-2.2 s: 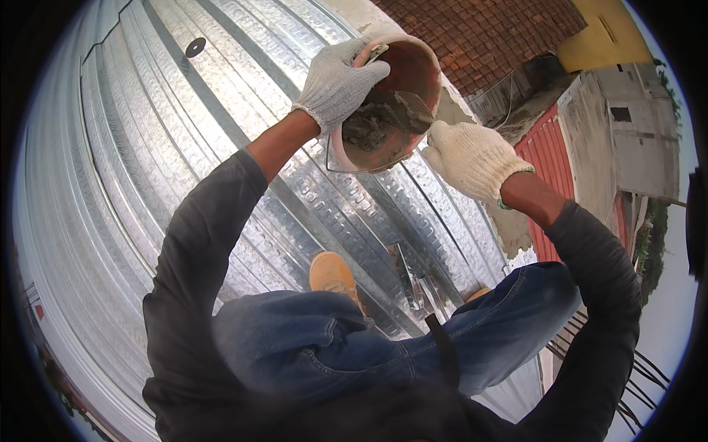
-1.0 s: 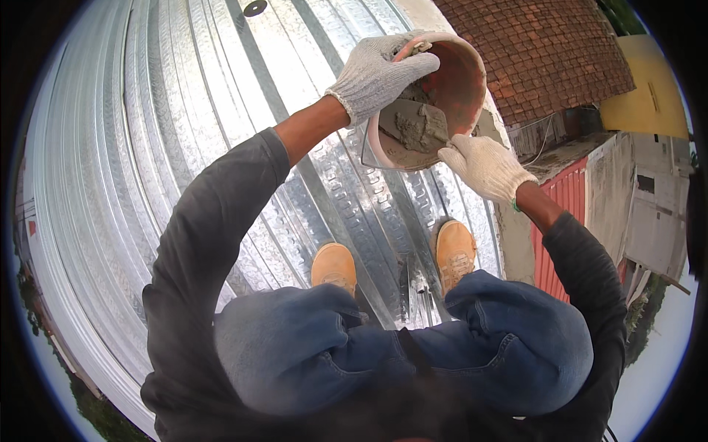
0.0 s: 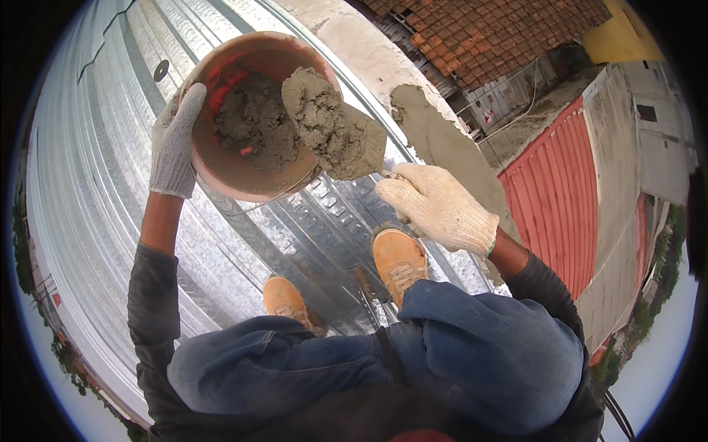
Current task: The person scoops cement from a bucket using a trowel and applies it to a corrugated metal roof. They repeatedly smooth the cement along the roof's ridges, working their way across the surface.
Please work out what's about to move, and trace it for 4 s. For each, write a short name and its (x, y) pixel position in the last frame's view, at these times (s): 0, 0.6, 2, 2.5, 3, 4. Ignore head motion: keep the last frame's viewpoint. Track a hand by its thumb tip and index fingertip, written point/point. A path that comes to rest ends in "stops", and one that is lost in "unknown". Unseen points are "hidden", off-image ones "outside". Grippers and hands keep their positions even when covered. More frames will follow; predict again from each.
metal trowel with wooden handle: (354, 144) (433, 80) (417, 112) (451, 173) (455, 175) (457, 160)
left hand: (202, 86)/(208, 78) (191, 95)/(196, 89) (200, 98)/(199, 93) (201, 97)/(201, 92) (200, 94)/(201, 85) (194, 103)/(195, 98)
right hand: (386, 185)/(398, 197) (456, 113)/(459, 117) (445, 115)/(460, 122) (481, 184)/(494, 188) (460, 219)/(468, 210) (488, 155)/(500, 151)

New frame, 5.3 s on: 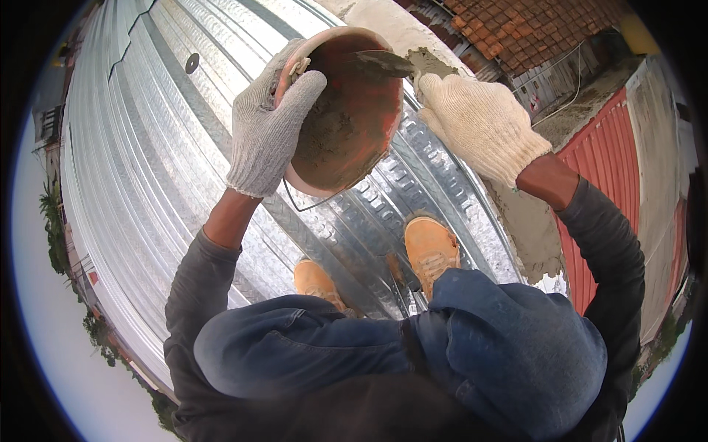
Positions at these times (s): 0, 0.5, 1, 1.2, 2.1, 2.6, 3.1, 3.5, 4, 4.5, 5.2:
red plastic cement bucket: (340, 113) (319, 110) (309, 105) (307, 103) (300, 104) (307, 102) (308, 100) (297, 104) (312, 110) (319, 107) (333, 116)
metal trowel with wooden handle: (389, 64) (333, 142) (394, 121) (469, 76) (411, 54) (451, 104) (324, 43) (321, 104) (341, 112) (370, 65) (359, 108)
left hand: (323, 78)/(307, 56) (278, 80)/(276, 61) (259, 70)/(260, 60) (257, 67)/(259, 56) (241, 76)/(247, 64) (243, 72)/(251, 59) (257, 65)/(263, 54) (242, 67)/(255, 52) (268, 65)/(277, 50) (294, 59)/(300, 47) (320, 69)/(322, 48)
right hand: (434, 122)/(443, 104) (370, 173)/(386, 165) (419, 178)/(430, 181) (462, 143)/(474, 132) (415, 71)/(418, 92) (466, 131)/(477, 146) (376, 84)/(369, 67) (374, 136)/(376, 125) (377, 143)/(385, 131) (395, 123)/(405, 109) (413, 146)/(415, 135)

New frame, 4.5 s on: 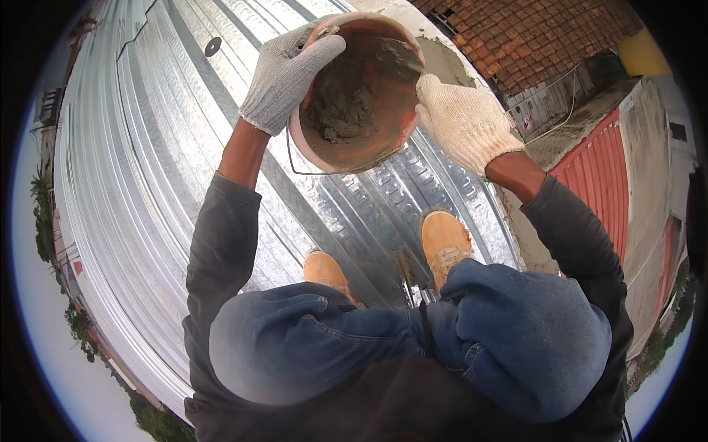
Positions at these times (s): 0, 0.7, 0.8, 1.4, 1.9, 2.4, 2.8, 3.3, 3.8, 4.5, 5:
red plastic cement bucket: (356, 94) (370, 103) (375, 105) (359, 97) (360, 87) (333, 89) (333, 96) (326, 96) (335, 99) stops
metal trowel with wooden handle: (400, 64) (386, 102) (414, 60) (349, 134) (378, 123) (467, 82) (464, 65) (464, 107) (480, 118) (470, 112) (508, 202)
left hand: (342, 44)/(341, 38) (368, 56)/(363, 41) (379, 60)/(372, 38) (339, 61)/(337, 41) (324, 47)/(321, 40) (283, 51)/(288, 43) (284, 63)/(284, 54) (264, 68)/(265, 62) (283, 74)/(274, 66) (279, 62)/(275, 56) (283, 67)/(283, 58)
right hand: (420, 118)/(429, 106) (434, 140)/(437, 131) (449, 115)/(451, 106) (381, 176)/(391, 170) (404, 177)/(418, 186) (475, 137)/(488, 128) (497, 93)/(503, 97) (495, 109)/(509, 115) (512, 113)/(526, 111) (500, 120)/(513, 125) (533, 218)/(542, 224)

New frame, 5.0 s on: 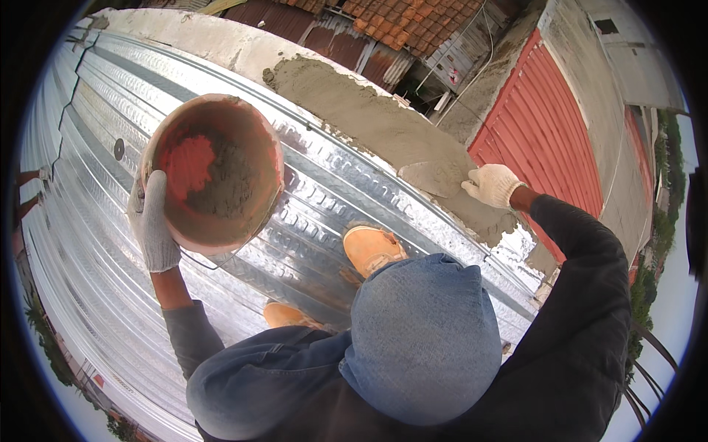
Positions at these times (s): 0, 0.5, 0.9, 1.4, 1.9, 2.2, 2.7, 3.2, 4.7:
red plastic cement bucket: (214, 173) (216, 176) (245, 171) (229, 183) (213, 170) (202, 173) (207, 173) (207, 175) (213, 174)
metal trowel with wooden handle: (435, 179) (472, 194) (270, 116) (252, 189) (263, 184) (336, 89) (321, 80) (349, 106) (382, 118)
left hand: (157, 173)/(158, 158) (172, 185)/(159, 160) (213, 170)/(195, 145) (192, 187)/(174, 157) (161, 183)/(157, 166) (151, 193)/(148, 176) (156, 190)/(150, 171) (158, 193)/(152, 174) (170, 192)/(160, 171)
right hand: (465, 186)/(480, 186) (489, 215)/(498, 213) (338, 158)/(335, 136) (299, 194)/(305, 180) (314, 214)/(325, 209) (364, 149)/(371, 135) (325, 122)/(327, 125) (352, 137)/(349, 151) (390, 154)/(392, 154)

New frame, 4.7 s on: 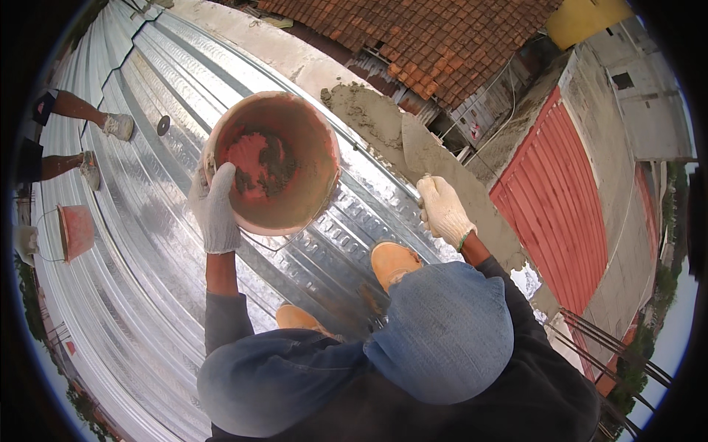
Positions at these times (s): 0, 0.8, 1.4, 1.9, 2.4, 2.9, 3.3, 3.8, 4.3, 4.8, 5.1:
red plastic cement bucket: (271, 164) (282, 160) (292, 150) (298, 165) (289, 167) (284, 168) (275, 169) (264, 172) (255, 174) (258, 174) (262, 173)
metal trowel with wooden handle: (420, 150) (311, 125) (311, 143) (315, 142) (296, 185) (316, 198) (448, 157) (432, 175) (364, 119) (425, 156) (444, 190)
left hand: (228, 166)/(219, 147) (245, 143)/(238, 127) (263, 118)/(259, 105) (271, 144)/(263, 120) (248, 153)/(240, 129) (221, 161)/(223, 145) (212, 166)/(218, 151) (205, 175)/(208, 160) (198, 181)/(202, 167) (202, 183)/(205, 168) (205, 182)/(208, 165)
right hand: (424, 182)/(424, 184) (390, 170)/(386, 153) (357, 168)/(353, 154) (358, 173)/(358, 167) (327, 215)/(333, 207) (352, 231)/(357, 242) (443, 212)/(449, 199) (431, 197)/(420, 207) (356, 137)/(349, 150) (417, 178)/(417, 195) (440, 214)/(436, 229)

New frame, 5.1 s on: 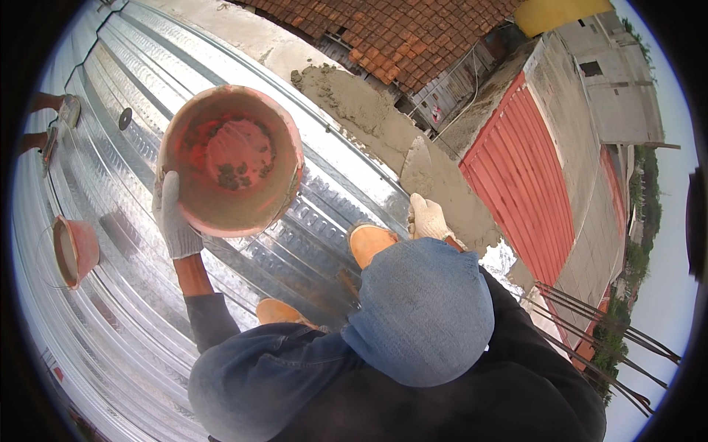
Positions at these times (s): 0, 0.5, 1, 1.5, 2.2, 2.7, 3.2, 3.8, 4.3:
red plastic cement bucket: (230, 160) (229, 162) (226, 165) (226, 163) (237, 160) (237, 156) (242, 153) (269, 143) (283, 138)
metal trowel with wooden handle: (417, 170) (392, 119) (360, 78) (347, 116) (405, 167) (421, 156) (382, 139) (299, 106) (286, 127)
left hand: (171, 174)/(173, 156) (171, 174)/(171, 156) (168, 179)/(167, 162) (170, 173)/(169, 155) (178, 169)/(175, 150) (175, 160)/(174, 145) (182, 159)/(179, 145) (220, 119)/(216, 107) (251, 101)/(247, 88)
right hand: (414, 194)/(410, 209) (393, 137)/(404, 132) (375, 97)/(376, 111) (372, 123)/(393, 139) (431, 175)/(442, 182) (437, 185)/(442, 182) (391, 171)/(397, 169) (356, 153)/(351, 131) (350, 153)/(336, 134)

